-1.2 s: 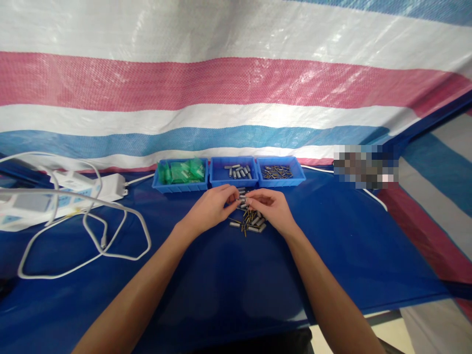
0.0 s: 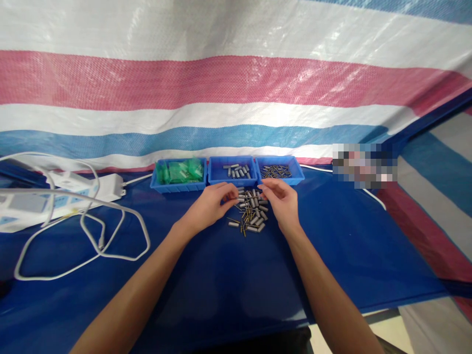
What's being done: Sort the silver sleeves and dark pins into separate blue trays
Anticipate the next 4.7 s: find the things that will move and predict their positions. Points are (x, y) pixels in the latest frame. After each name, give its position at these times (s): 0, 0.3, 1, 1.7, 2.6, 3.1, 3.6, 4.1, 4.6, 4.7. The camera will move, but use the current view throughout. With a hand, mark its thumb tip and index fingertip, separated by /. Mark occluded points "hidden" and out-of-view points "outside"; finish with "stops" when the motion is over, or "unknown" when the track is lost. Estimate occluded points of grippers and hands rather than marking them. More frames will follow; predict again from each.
dark pin: (239, 199) (244, 198) (253, 191) hidden hidden hidden hidden hidden hidden hidden
dark pin: hidden hidden hidden hidden (243, 199) (261, 186) (262, 186) hidden hidden hidden
dark pin: hidden hidden hidden hidden hidden hidden (236, 221) (238, 200) (243, 200) (248, 195)
left hand: (238, 201)/(237, 201) (239, 200)/(237, 196) (236, 202)/(238, 198) (232, 204)/(232, 206) (239, 201)/(237, 199) (234, 218)/(237, 215) (232, 221)/(234, 222) (235, 202)/(235, 203) (243, 202)/(238, 199) (242, 204)/(237, 199)
right hand: (261, 186)/(263, 182) (249, 197)/(248, 192) (253, 193)/(253, 190) (269, 184)/(272, 176) (246, 203)/(245, 198) (263, 186)/(264, 183) (264, 186)/(265, 183) (256, 190)/(256, 187) (246, 201)/(245, 198) (250, 197)/(249, 194)

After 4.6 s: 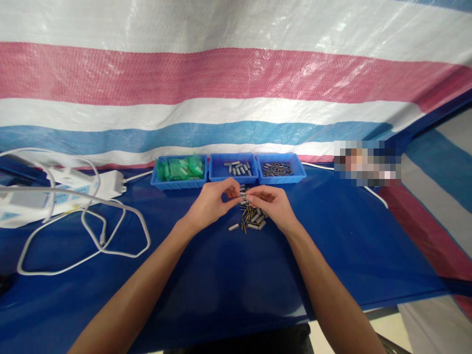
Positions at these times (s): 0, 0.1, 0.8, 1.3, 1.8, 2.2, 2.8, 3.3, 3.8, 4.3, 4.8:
silver sleeve: (233, 227) (233, 227) (225, 217) (235, 194) (233, 196) (240, 195) hidden hidden hidden hidden hidden
silver sleeve: hidden hidden hidden hidden hidden hidden (237, 194) (242, 188) (251, 190) hidden hidden
left hand: (243, 199)/(239, 196) (243, 201)/(238, 196) (229, 222)/(236, 212) (240, 200)/(243, 198) (247, 198)/(239, 193) (243, 202)/(240, 199) (235, 198)/(239, 198) (242, 188)/(237, 187) (241, 196)/(246, 192) (238, 200)/(241, 198) (242, 192)/(241, 191)
right hand: (247, 198)/(246, 195) (251, 194)/(250, 192) (269, 181)/(270, 176) (256, 187)/(256, 183) (246, 200)/(246, 192) (249, 193)/(250, 186) (264, 183)/(265, 177) (247, 198)/(247, 185) (251, 193)/(249, 187) (256, 189)/(254, 178) (256, 188)/(256, 179)

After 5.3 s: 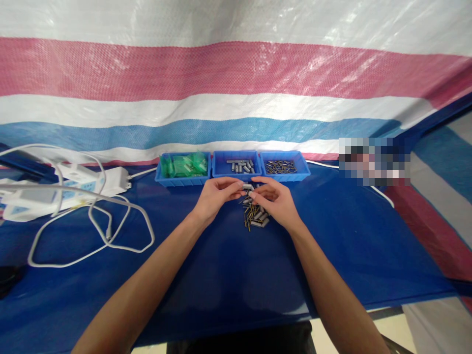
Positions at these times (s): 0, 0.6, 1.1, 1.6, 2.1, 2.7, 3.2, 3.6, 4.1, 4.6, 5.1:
silver sleeve: hidden hidden hidden hidden hidden hidden (238, 191) (244, 187) (256, 189) hidden hidden
left hand: (247, 185)/(244, 185) (246, 194)/(251, 187) (238, 196)/(242, 196) (246, 188)/(242, 177) (249, 192)/(243, 180) (246, 197)/(252, 195) (238, 193)/(243, 193) (243, 184)/(238, 183) (245, 193)/(245, 194) (243, 202)/(243, 201) (244, 188)/(241, 188)
right hand: (250, 196)/(251, 181) (257, 189)/(258, 175) (262, 184)/(262, 174) (257, 188)/(256, 180) (250, 196)/(248, 190) (255, 189)/(256, 175) (259, 186)/(258, 178) (250, 195)/(250, 185) (253, 191)/(253, 188) (258, 187)/(260, 176) (256, 189)/(255, 184)

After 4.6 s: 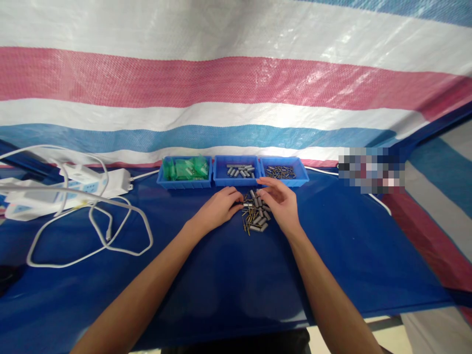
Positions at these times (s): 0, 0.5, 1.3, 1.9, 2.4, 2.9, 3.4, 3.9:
dark pin: hidden hidden hidden hidden (247, 188) (246, 195) (258, 186) hidden
left hand: (243, 205)/(243, 204) (244, 192)/(241, 191) (240, 200)/(256, 197) (241, 198)/(247, 199) (242, 194)/(243, 189) (246, 195)/(242, 186) (243, 196)/(246, 193) (244, 197)/(252, 193)
right hand: (258, 190)/(260, 180) (256, 193)/(255, 187) (274, 182)/(277, 174) (274, 183)/(275, 178) (266, 187)/(266, 181) (251, 198)/(249, 193) (263, 188)/(264, 185) (271, 184)/(271, 179)

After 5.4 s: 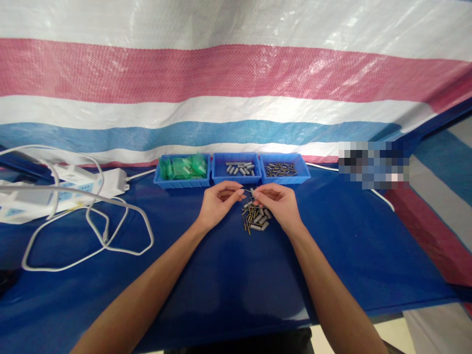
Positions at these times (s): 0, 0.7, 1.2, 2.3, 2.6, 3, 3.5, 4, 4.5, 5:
left hand: (245, 192)/(242, 189) (249, 202)/(252, 200) (245, 195)/(240, 194) (246, 203)/(249, 195) (248, 197)/(244, 189) (245, 198)/(239, 184) (246, 201)/(242, 187) (246, 204)/(251, 199) (243, 202)/(252, 200) (249, 190)/(247, 187)
right hand: (253, 192)/(255, 192) (272, 179)/(272, 176) (255, 190)/(254, 186) (275, 180)/(281, 167) (269, 182)/(270, 176) (255, 192)/(253, 185) (247, 198)/(247, 194) (260, 189)/(259, 178) (260, 188)/(258, 181) (257, 191)/(256, 183)

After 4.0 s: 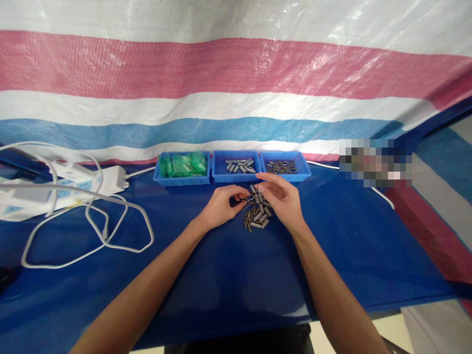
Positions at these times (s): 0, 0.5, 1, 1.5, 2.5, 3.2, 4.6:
left hand: (246, 203)/(251, 197) (243, 201)/(252, 198) (249, 188)/(247, 185) (251, 193)/(249, 196) (241, 193)/(246, 189) (252, 196)/(248, 183) (240, 194)/(250, 190)
right hand: (260, 187)/(259, 177) (260, 186)/(259, 180) (257, 189)/(256, 181) (257, 189)/(257, 186) (271, 180)/(272, 176) (253, 196)/(253, 189) (266, 184)/(266, 178)

